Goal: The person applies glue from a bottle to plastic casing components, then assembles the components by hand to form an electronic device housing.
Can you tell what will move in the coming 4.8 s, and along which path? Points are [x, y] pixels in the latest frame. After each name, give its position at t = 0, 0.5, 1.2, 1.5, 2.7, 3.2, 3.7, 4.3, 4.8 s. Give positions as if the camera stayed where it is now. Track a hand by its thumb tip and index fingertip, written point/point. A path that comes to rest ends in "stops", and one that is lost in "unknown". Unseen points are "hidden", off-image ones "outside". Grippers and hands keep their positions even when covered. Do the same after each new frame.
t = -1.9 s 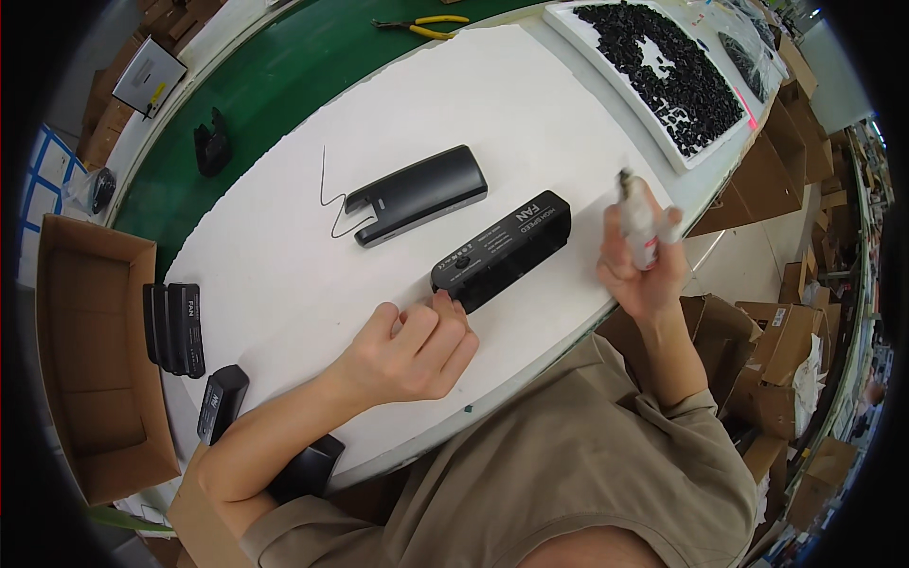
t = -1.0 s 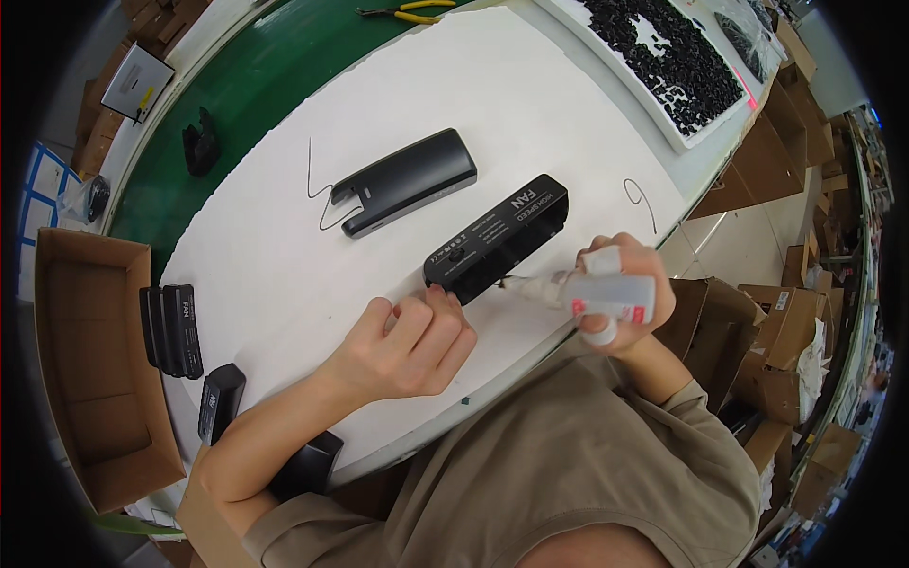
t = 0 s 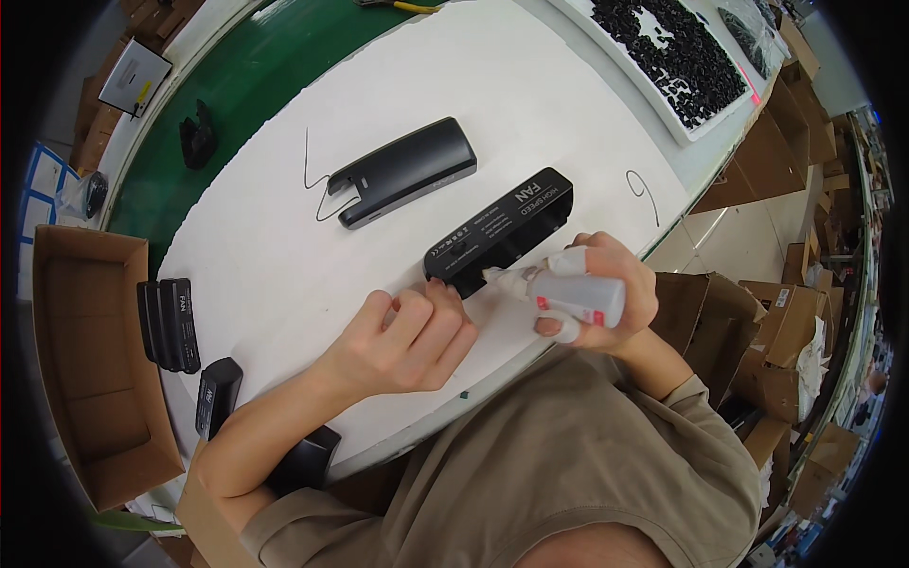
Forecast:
small translucent glue bottle: [567, 294] [697, 124] [672, 74] [649, 96] [668, 95] [668, 102] stops
black plastic fan casing half: [500, 231] [490, 222] [485, 205] stops
black plastic fan casing half: [405, 172] [405, 172] [405, 172] [403, 169] [463, 128] [460, 127] [449, 123] stops
left hand: [434, 287]/[428, 306] [428, 286]/[424, 293] [398, 281]/[402, 237] [344, 226]/[362, 157] [392, 193]/[391, 133] [403, 188]/[397, 122] stops
right hand: [514, 316]/[566, 257] [734, 142]/[696, 119] [675, 85]/[643, 70] [635, 108]/[636, 79] [652, 112]/[662, 87] [654, 122]/[670, 103] [683, 136]/[691, 100] [645, 62]/[646, 30] [645, 39]/[650, 31]

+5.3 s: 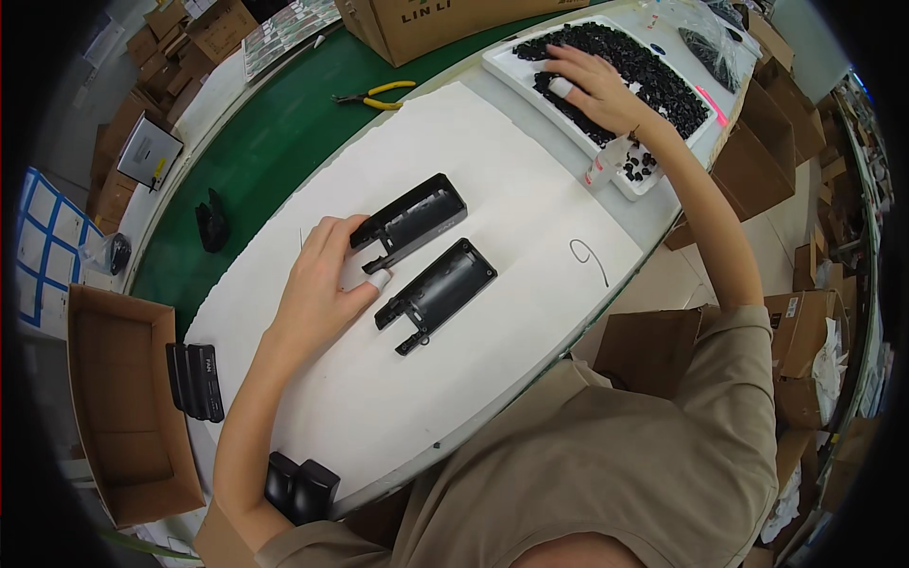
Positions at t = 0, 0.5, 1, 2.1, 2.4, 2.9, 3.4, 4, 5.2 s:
left hand: [378, 275]/[368, 225] [379, 277]/[366, 224] [378, 275]/[364, 223] [377, 276]/[362, 221] [374, 278]/[360, 222] [370, 281]/[357, 224] [372, 270]/[356, 220] [364, 278]/[347, 222] [366, 279]/[351, 229]
right hand: [559, 87]/[544, 64] [582, 77]/[572, 52] [589, 94]/[582, 60] [636, 134]/[629, 125] [618, 138]/[621, 127] [611, 146]/[619, 136] [628, 117]/[634, 111] [461, 216]/[450, 188] [413, 267]/[403, 256]

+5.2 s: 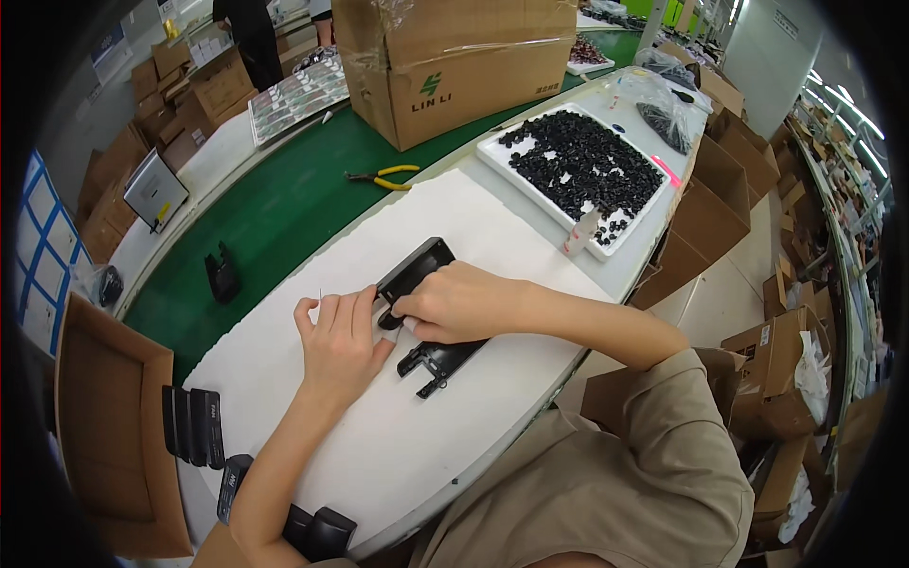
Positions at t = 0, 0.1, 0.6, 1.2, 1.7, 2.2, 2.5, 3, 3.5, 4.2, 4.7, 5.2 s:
small translucent glue bottle: [581, 233] [581, 233] [581, 233] [579, 236] [592, 221] [542, 215] [512, 229] [457, 277] [454, 284] [563, 206] [565, 241] [555, 247]
black plastic fan casing half: [413, 278] [409, 275] [415, 280] [411, 280] [411, 281] [411, 282] [414, 278] [414, 279] [417, 280] [407, 277] [386, 271] [375, 263]
left hand: [378, 336]/[371, 287] [380, 333]/[369, 286] [375, 334]/[370, 286] [375, 335]/[367, 286] [371, 333]/[366, 287] [377, 336]/[368, 288] [386, 334]/[376, 287] [390, 336]/[382, 293] [391, 337]/[385, 292] [387, 329]/[374, 278] [385, 335]/[367, 278] [358, 319]/[363, 272]
right hand: [423, 323]/[414, 314] [436, 317]/[420, 305] [609, 251]/[654, 221] [572, 252]/[629, 197] [585, 236]/[630, 183] [563, 212]/[537, 213] [533, 211]/[505, 221] [451, 287]/[451, 270] [445, 298]/[452, 276] [580, 215]/[553, 210] [561, 262]/[562, 235] [550, 265]/[551, 242]

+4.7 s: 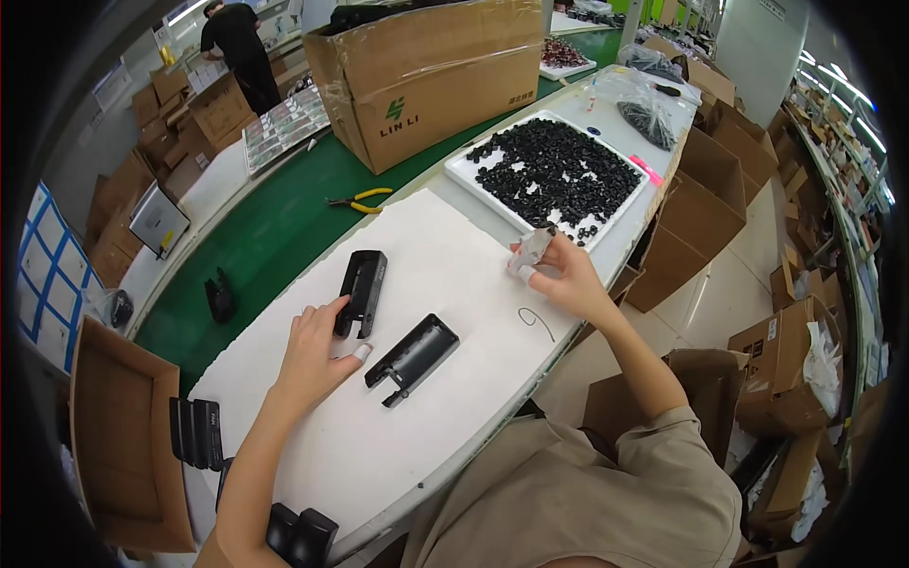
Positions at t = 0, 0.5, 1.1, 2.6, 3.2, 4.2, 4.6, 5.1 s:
small translucent glue bottle: [530, 253] [526, 262] [519, 227] stops
black plastic fan casing half: [361, 291] [352, 284] [366, 280] [393, 276] stops
left hand: [362, 350]/[343, 299] [339, 337]/[342, 293] [352, 311]/[352, 297] [396, 304]/[381, 261] stops
right hand: [528, 274]/[529, 247] [517, 277]/[518, 255] [522, 247]/[527, 222] [563, 213]/[558, 196] [565, 192]/[559, 185] [582, 175]/[585, 166] [580, 188]/[580, 172] [581, 188]/[574, 168]

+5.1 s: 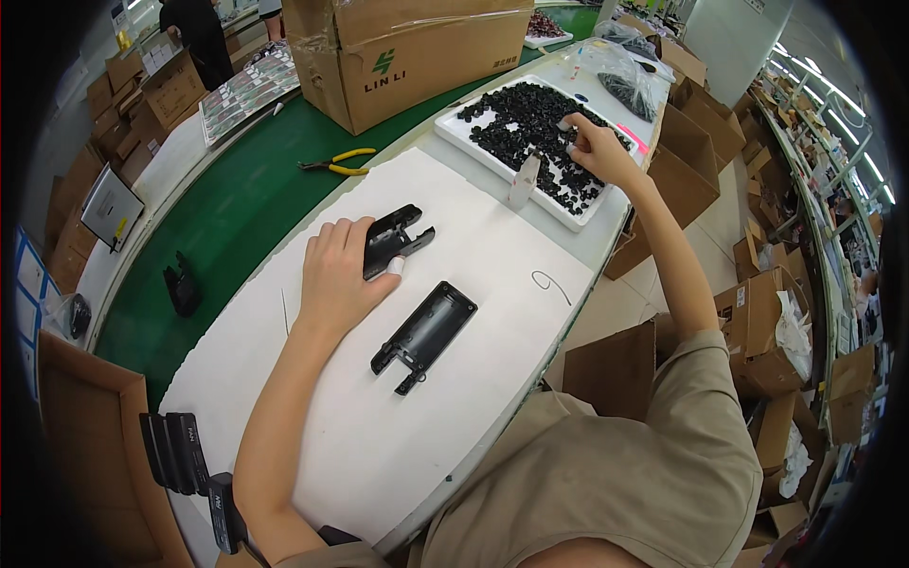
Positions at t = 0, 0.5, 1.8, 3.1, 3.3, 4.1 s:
left hand: [388, 271]/[371, 223] [387, 273]/[370, 224] [391, 268]/[376, 221] [390, 273]/[381, 221] [386, 271]/[382, 220] [391, 325]/[399, 318]
right hand: [575, 152]/[568, 132] [572, 148]/[573, 134] [501, 262]/[481, 230] [440, 235]/[429, 220] [440, 241]/[424, 228] [437, 241]/[423, 232]

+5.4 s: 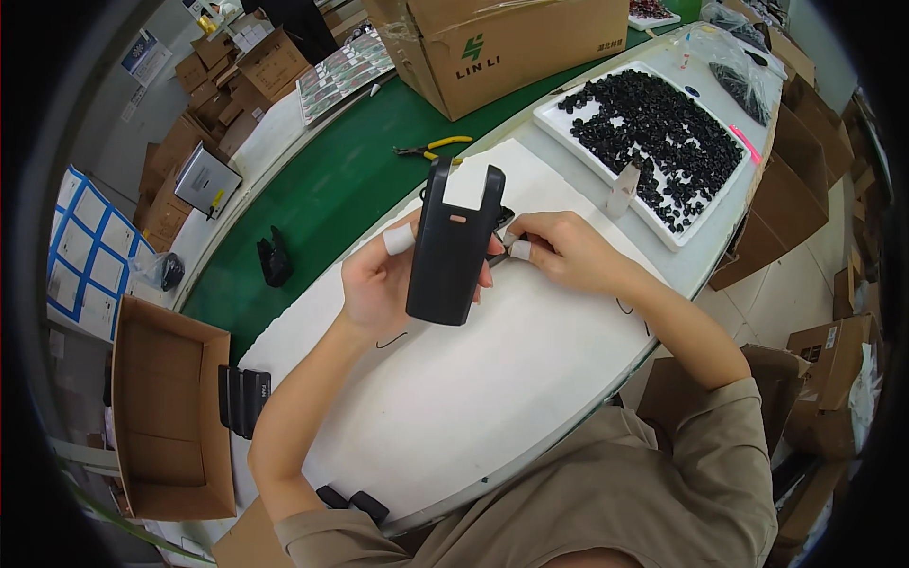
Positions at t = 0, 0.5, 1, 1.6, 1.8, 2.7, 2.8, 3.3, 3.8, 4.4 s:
small translucent glue bottle: [622, 190] [622, 190] [622, 190] [622, 190] [622, 190] [622, 190] [622, 190] [624, 179] [597, 149] [578, 190]
black plastic fan casing half: [452, 246] [381, 186] [334, 217] [299, 243] stops
black plastic fan casing half: [498, 231] [474, 245] [479, 247] [504, 239] [502, 225] [500, 231] [498, 230] [501, 233] [497, 239] [505, 241]
left hand: [406, 223]/[476, 206] [376, 179]/[379, 185] [319, 211]/[280, 189] [500, 272]/[503, 219] [499, 271]/[508, 227] [496, 260]/[506, 213] [494, 260]/[504, 217] [497, 260]/[494, 227] [503, 258]/[490, 236] [504, 262]/[492, 245]
right hand: [535, 247]/[517, 238] [531, 245]/[520, 235] [531, 246]/[526, 236] [540, 251]/[533, 238] [545, 256]/[531, 240] [637, 224]/[649, 204] [645, 208]/[669, 172] [621, 190]/[627, 164] [624, 127]/[578, 154] [576, 176]/[566, 186]

